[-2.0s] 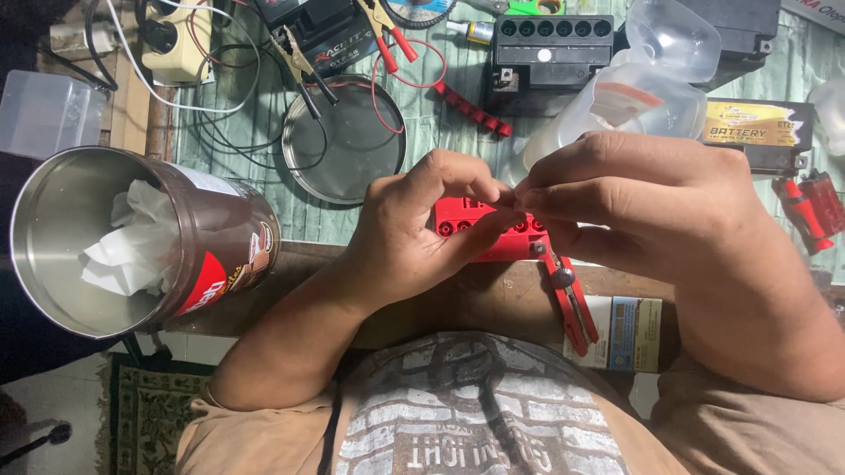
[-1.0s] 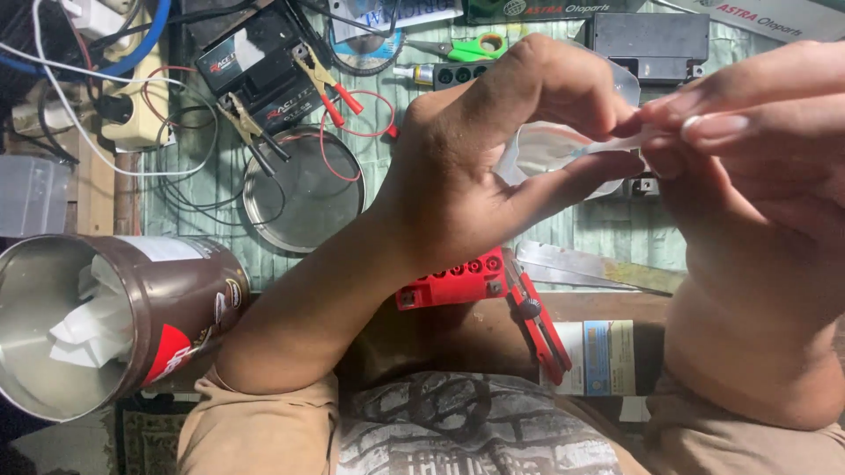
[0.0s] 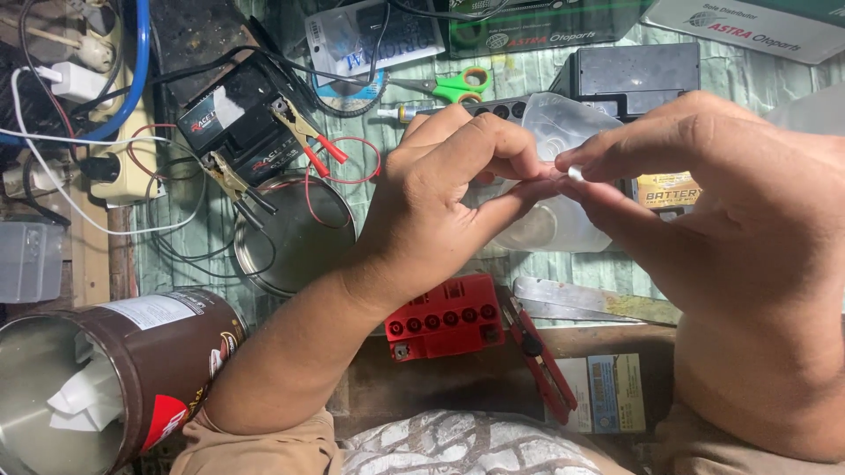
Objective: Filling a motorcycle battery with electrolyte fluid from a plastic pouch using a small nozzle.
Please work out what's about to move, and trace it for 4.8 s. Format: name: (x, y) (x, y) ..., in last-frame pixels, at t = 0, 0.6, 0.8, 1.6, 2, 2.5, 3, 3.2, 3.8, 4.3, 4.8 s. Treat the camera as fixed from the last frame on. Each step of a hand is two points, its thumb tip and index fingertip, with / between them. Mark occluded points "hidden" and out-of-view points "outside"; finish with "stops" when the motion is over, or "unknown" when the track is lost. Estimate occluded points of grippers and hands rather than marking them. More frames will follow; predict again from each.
left hand: (561, 188)/(534, 172) (558, 185)/(525, 176) (561, 188)/(523, 177) (563, 185)/(517, 185) (564, 187)/(515, 188) stops
right hand: (544, 179)/(577, 165) (552, 160)/(582, 160) (551, 157)/(584, 159) (552, 168)/(590, 158) (556, 169)/(599, 161) (564, 165)/(598, 157) (566, 166)/(601, 159) (567, 164)/(611, 167) (570, 166)/(620, 167) (567, 184)/(630, 119) (562, 170)/(621, 119)

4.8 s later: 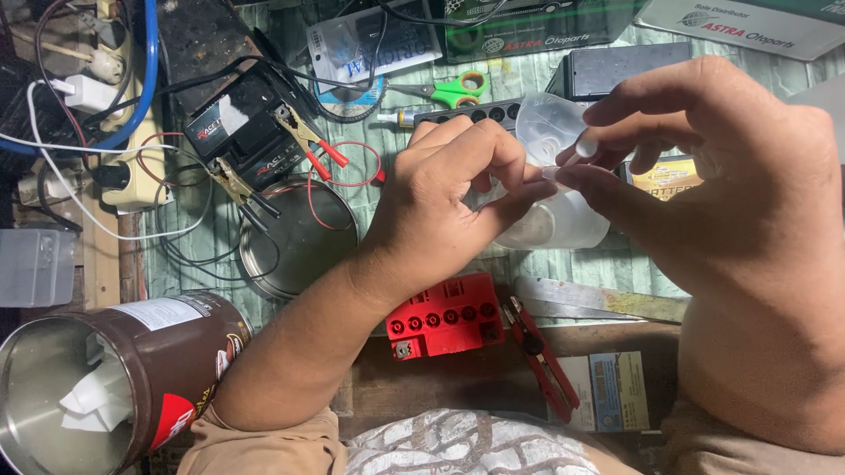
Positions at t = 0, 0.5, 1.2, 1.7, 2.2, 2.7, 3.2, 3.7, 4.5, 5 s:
small clear plastic syringe: (552, 173) (556, 173) (557, 175) (556, 174) (555, 173) (554, 177) (554, 179) (554, 182) (601, 303) (550, 392)
left hand: (548, 178)/(508, 190) (554, 184)/(508, 191) (554, 184)/(511, 192) (553, 184)/(509, 192) (555, 189)/(513, 191) (556, 188)/(514, 190) (555, 189)/(513, 190) (552, 191)/(513, 188) (581, 306)/(561, 297) (541, 443)/(461, 423)
right hand: (554, 166)/(609, 115) (552, 166)/(626, 110) (555, 173)/(629, 106) (559, 164)/(629, 113) (556, 161)/(629, 114) (559, 151)/(653, 86) (571, 157)/(649, 109) (591, 155)/(659, 121) (612, 297)/(823, 351) (553, 344)/(663, 342)

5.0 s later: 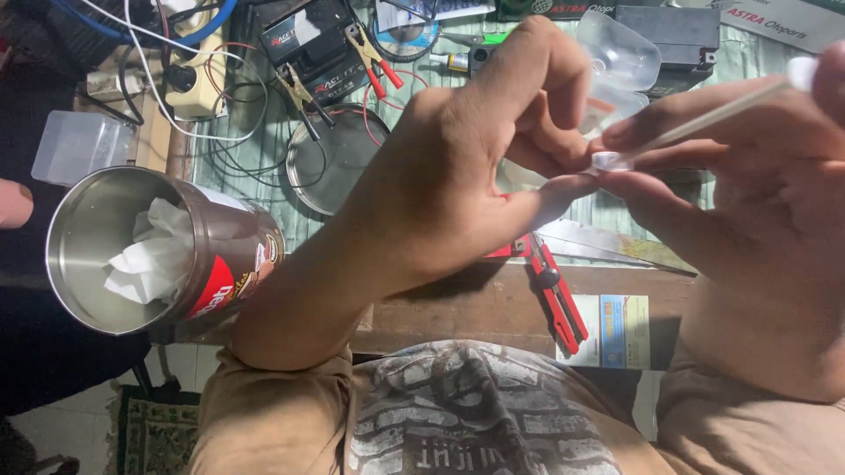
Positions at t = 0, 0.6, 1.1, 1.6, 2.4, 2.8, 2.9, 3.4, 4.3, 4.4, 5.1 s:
small clear plastic syringe: (621, 158) (533, 165) (524, 170) (523, 172) (525, 181) (520, 185) (526, 187) (520, 190) stops
left hand: (611, 194)/(567, 125) (576, 191)/(526, 110) (553, 183)/(527, 115) (564, 184)/(527, 114) (481, 194)/(500, 138) (499, 193)/(504, 181) (506, 208)/(510, 194) (502, 218)/(501, 205) (503, 210)/(508, 206) stops
right hand: (606, 178)/(727, 82) (540, 195)/(582, 85) (533, 188)/(569, 100) (532, 195)/(560, 103) (528, 194)/(547, 116) (520, 196)/(544, 132) (524, 200)/(558, 136) (524, 208)/(575, 134) (522, 208)/(567, 144) (521, 209)/(566, 146) (522, 210)/(574, 146)

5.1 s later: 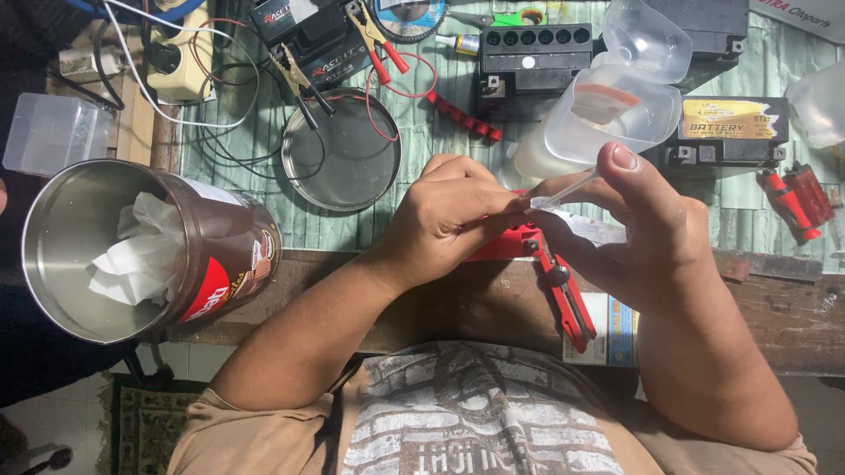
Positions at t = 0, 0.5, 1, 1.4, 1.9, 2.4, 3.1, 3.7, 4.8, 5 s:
right hand: (540, 215)/(611, 156) (542, 217)/(604, 166) (542, 218)/(602, 173) (542, 219)/(595, 173) (545, 218)/(590, 172) (544, 218)/(587, 176) (540, 220)/(583, 178) (548, 217)/(582, 181) (545, 214)/(574, 179) (546, 214)/(573, 180)

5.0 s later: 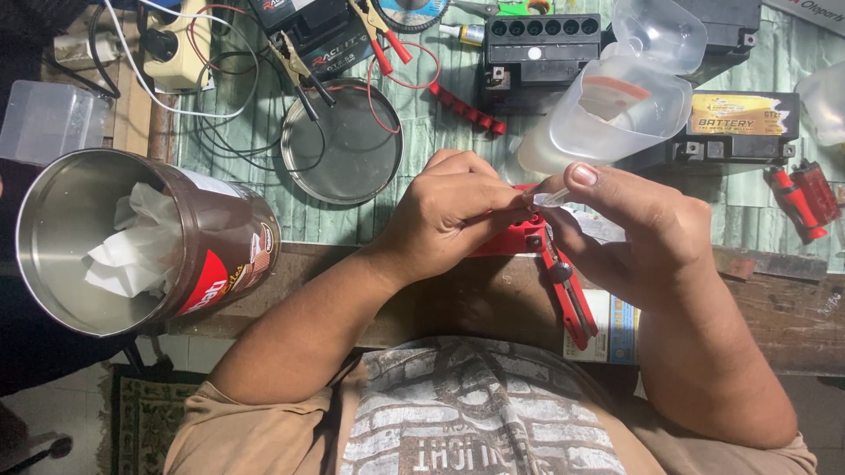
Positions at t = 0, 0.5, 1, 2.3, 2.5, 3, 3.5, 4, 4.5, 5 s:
right hand: (551, 209)/(580, 175) (551, 210)/(574, 178) (552, 211)/(571, 177) (550, 213)/(565, 181) (551, 211)/(565, 180) (549, 215)/(562, 184) (551, 214)/(559, 185) stops

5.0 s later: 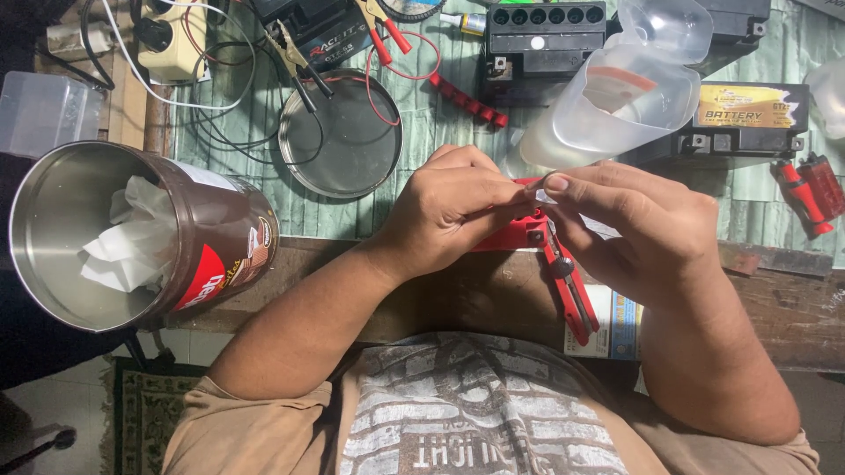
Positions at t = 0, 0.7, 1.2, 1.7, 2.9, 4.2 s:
small clear plastic syringe: (543, 195) (545, 195) (728, 159) (768, 29) (684, 9) (680, 23)
left hand: (525, 214)/(533, 199) (527, 212)/(534, 201) (480, 173)/(515, 152) (564, 93)/(620, 73) (673, 41)/outside (667, 49)/(655, 13)
right hand: (551, 201)/(558, 182) (554, 202)/(562, 179) (738, 166)/(741, 139) outside (685, 21)/outside (697, 16)/outside

